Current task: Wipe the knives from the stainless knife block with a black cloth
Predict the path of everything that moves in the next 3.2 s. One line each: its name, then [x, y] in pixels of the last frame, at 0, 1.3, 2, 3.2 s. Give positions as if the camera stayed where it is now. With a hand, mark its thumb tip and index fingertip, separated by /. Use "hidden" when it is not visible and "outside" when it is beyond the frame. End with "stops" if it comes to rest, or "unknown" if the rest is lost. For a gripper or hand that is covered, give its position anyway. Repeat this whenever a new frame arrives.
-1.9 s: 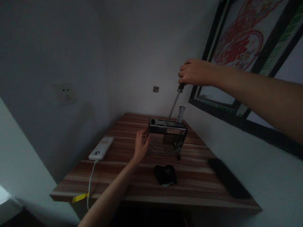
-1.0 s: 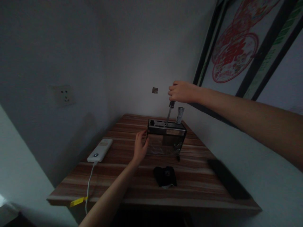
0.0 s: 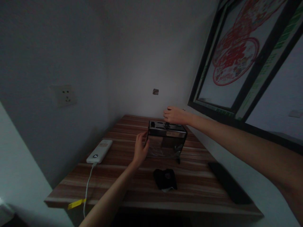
left hand: [148, 140]/[148, 133] [149, 141]/[148, 133] [150, 141]/[149, 133] [207, 119]/[213, 118]
right hand: [167, 119]/[168, 120] [167, 121]/[166, 122] [178, 143]/[171, 143] [177, 162]/[173, 163]

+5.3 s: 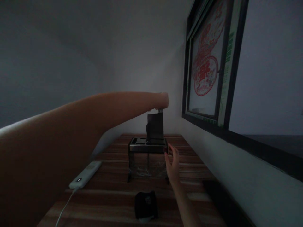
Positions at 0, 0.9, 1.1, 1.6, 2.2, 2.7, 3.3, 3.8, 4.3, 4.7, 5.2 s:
stainless steel cleaver: hidden [135, 128] [120, 169] [121, 177] [126, 183] [128, 183] [141, 170] [141, 172] [138, 178] [141, 178] [142, 175]
black cloth: [146, 205] [146, 205] [146, 205] [146, 205] [148, 204] [164, 198] [134, 187] [138, 191] [135, 198] [135, 200] [139, 193]
right hand: [168, 153]/[169, 145] [167, 156]/[170, 150] [161, 165]/[163, 162] [145, 190]/[148, 189] [134, 203]/[143, 199] [154, 194]/[158, 187] [113, 204]/[117, 189] [128, 204]/[119, 189] [117, 215]/[110, 197] [115, 221]/[107, 200] [122, 212]/[113, 192]

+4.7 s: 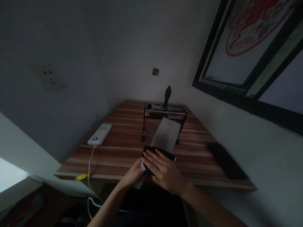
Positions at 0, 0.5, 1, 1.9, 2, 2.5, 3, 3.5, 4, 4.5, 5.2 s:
stainless steel cleaver: [163, 141] [164, 139] [159, 151] [165, 139] [165, 143] [165, 141] [168, 135] [171, 133] [162, 155] [163, 150] [162, 142]
black cloth: [158, 157] [161, 152] [169, 133] [160, 152] [158, 158] [159, 155] [165, 146] [167, 145] [170, 138] [173, 129] [157, 159]
left hand: [153, 166]/[149, 169] [154, 166]/[150, 170] [155, 166]/[152, 167] [154, 168]/[151, 168] [153, 169]/[150, 169] [154, 169]/[151, 168] [157, 167]/[153, 168] [158, 165]/[156, 164] [154, 167]/[155, 162] stops
right hand: [152, 174]/[142, 159] [156, 167]/[146, 153] [163, 144]/[156, 132] [154, 166]/[145, 152] [153, 173]/[144, 157] [154, 170]/[144, 156] [157, 162]/[149, 148] [160, 159]/[152, 146] [162, 152]/[156, 138] [166, 137]/[160, 124] [150, 173]/[142, 159]

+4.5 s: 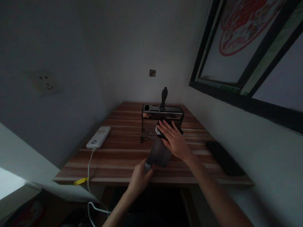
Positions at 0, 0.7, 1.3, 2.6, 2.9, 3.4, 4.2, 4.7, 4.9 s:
stainless steel cleaver: [161, 150] [160, 143] [161, 137] [156, 147] [156, 141] [156, 140] [157, 146] [156, 147] [157, 141]
black cloth: [169, 129] [155, 159] [157, 149] [161, 138] [153, 158] [154, 156] [165, 126] [164, 128] [158, 141]
left hand: [153, 166]/[155, 162] [149, 170]/[152, 163] [149, 167]/[151, 165] [150, 165]/[151, 164] [146, 169]/[147, 165] [147, 169]/[148, 165] [151, 165]/[150, 166] stops
right hand: [163, 137]/[157, 125] [149, 174]/[140, 160] [152, 163]/[143, 150] [155, 152]/[146, 140] [148, 173]/[138, 160] [148, 172]/[139, 159] [159, 135]/[152, 125] [158, 138]/[150, 127] [152, 155]/[143, 144]

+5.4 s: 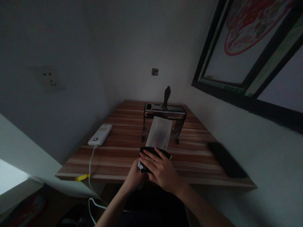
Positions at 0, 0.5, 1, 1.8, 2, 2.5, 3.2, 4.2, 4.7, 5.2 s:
stainless steel cleaver: [158, 140] [161, 135] [157, 147] [156, 148] [160, 133] [158, 140] [160, 132] [157, 145] [159, 132] [156, 139]
black cloth: [154, 157] [159, 147] [166, 128] [163, 132] [158, 146] [154, 156] [159, 143] [165, 122] [157, 144] [153, 155]
left hand: [147, 170]/[148, 164] [150, 166]/[149, 165] [152, 164]/[151, 165] [152, 163]/[150, 165] [149, 165]/[149, 164] [147, 169]/[148, 164] [149, 165]/[150, 164] [151, 163]/[150, 165] [149, 165]/[149, 164] [145, 170]/[147, 161]
right hand: [148, 173]/[139, 160] [152, 161]/[143, 149] [159, 138]/[152, 128] [156, 143]/[148, 132] [151, 160]/[142, 147] [146, 173]/[138, 158] [152, 155]/[144, 143] [158, 131]/[151, 121] [150, 158]/[141, 146] [145, 172]/[136, 158]

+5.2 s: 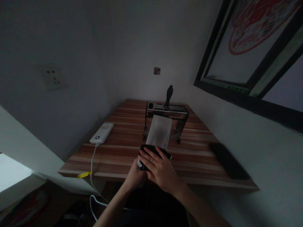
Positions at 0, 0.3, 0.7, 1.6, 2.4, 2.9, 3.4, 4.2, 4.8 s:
stainless steel cleaver: [158, 139] [159, 137] [161, 128] [158, 146] [158, 140] [161, 131] [158, 145] [161, 129] [158, 140]
black cloth: [154, 155] [156, 152] [160, 139] [165, 124] [154, 156] [160, 142] [166, 123] [160, 140] [154, 156]
left hand: [146, 170]/[149, 160] [148, 168]/[150, 164] [151, 163]/[150, 163] [153, 163]/[151, 164] [147, 170]/[150, 163] [151, 164]/[151, 163] [153, 163]/[151, 165] [151, 163]/[150, 163] [148, 170]/[151, 164]
right hand: [146, 171]/[138, 157] [148, 166]/[139, 153] [153, 151]/[144, 140] [158, 135]/[152, 125] [147, 171]/[138, 158] [154, 155]/[144, 143] [159, 131]/[153, 122] [153, 153]/[144, 141] [146, 173]/[138, 158]

